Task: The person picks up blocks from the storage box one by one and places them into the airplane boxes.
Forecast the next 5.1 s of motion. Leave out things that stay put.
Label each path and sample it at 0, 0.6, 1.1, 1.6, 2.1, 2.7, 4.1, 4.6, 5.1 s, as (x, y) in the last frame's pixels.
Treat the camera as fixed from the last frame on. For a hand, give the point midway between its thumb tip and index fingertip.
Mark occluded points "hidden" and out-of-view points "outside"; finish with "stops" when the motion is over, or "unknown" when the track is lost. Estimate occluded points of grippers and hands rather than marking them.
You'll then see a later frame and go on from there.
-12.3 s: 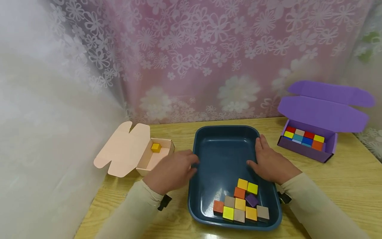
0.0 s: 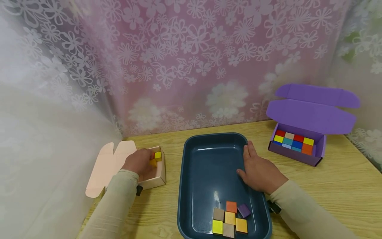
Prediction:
purple block: (244, 210) (244, 210) (239, 201) (234, 191) (229, 181) (154, 159) hidden (160, 161) (160, 161)
amber block: (241, 226) (241, 226) (241, 226) (241, 226) (241, 226) (241, 226) (241, 226) (213, 202) (188, 180)
left hand: (157, 163) (220, 176) (262, 227) (253, 215) (233, 184) (160, 162) (182, 157) (259, 224) (251, 212)

